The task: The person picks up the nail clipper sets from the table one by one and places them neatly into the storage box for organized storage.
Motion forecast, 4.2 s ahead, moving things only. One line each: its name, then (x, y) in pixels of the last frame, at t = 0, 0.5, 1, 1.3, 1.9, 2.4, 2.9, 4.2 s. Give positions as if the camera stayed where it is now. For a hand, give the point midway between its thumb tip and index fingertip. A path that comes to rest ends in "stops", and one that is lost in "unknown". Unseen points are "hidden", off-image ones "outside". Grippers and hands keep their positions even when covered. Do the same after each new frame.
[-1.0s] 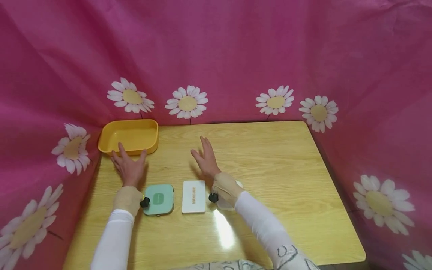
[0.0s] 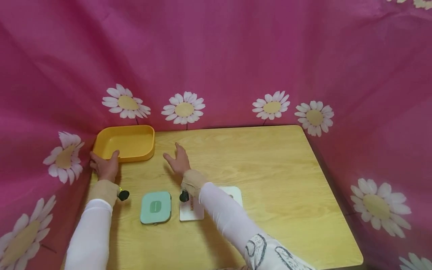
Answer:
yellow plastic storage box: (124, 143) (124, 145) (125, 144) (126, 144) (127, 145) (129, 145) (131, 145) (143, 147)
left hand: (112, 150) (107, 152) (107, 154) (106, 152) (108, 151) (110, 152) (111, 152) (123, 153)
right hand: (176, 147) (156, 143) (157, 144) (155, 141) (159, 143) (161, 143) (162, 143) (173, 144)

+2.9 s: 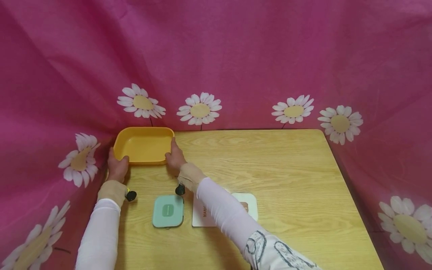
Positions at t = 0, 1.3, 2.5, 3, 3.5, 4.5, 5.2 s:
yellow plastic storage box: (144, 146) (156, 148) (166, 147) (176, 147) (180, 147) (189, 148) (194, 149)
left hand: (125, 151) (136, 153) (146, 153) (156, 151) (162, 151) (169, 152) (174, 153)
right hand: (176, 144) (187, 146) (196, 146) (206, 146) (211, 146) (218, 147) (223, 148)

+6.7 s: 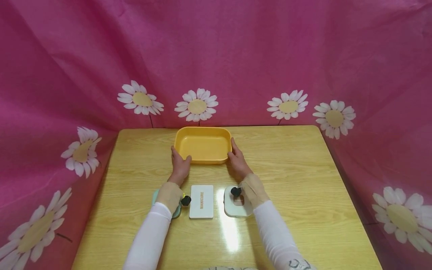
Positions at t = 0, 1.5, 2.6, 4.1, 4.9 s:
yellow plastic storage box: (203, 145) (210, 146) stops
left hand: (185, 150) (192, 152) (194, 150) (186, 167) (179, 195)
right hand: (231, 144) (239, 145) stops

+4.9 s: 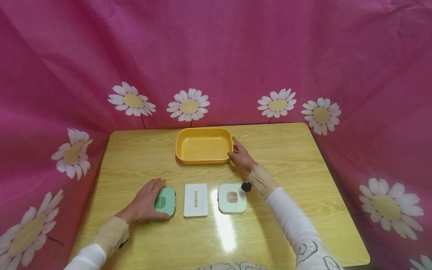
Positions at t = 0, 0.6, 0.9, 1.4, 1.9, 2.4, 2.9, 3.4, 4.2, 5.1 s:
mint green square manicure case: (161, 202) (161, 202) (162, 203) (161, 203) (160, 203) (161, 202) (165, 197) (168, 188) (171, 167) (186, 150)
left hand: (173, 194) (169, 200) (170, 200) (170, 199) (170, 201) (170, 199) (172, 194) (175, 186) (179, 167) (191, 151)

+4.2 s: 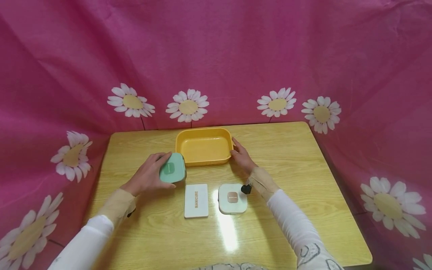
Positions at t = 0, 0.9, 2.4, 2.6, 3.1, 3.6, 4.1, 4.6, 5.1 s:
mint green square manicure case: (170, 168) (184, 151) (205, 141) (209, 142) (213, 144) (218, 147) stops
left hand: (178, 168) (191, 152) (212, 142) (215, 142) (220, 144) (224, 147) (225, 149) (224, 148) (224, 145)

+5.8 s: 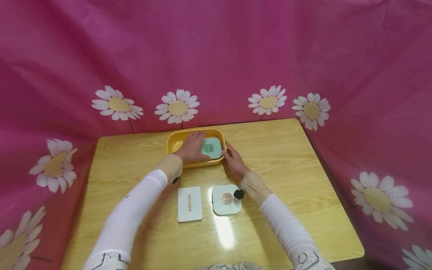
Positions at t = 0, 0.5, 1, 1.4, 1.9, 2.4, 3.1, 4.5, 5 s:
left hand: (212, 144) (206, 152) (201, 167) (197, 183) (194, 195) (199, 200) (203, 201) (201, 199) (200, 199)

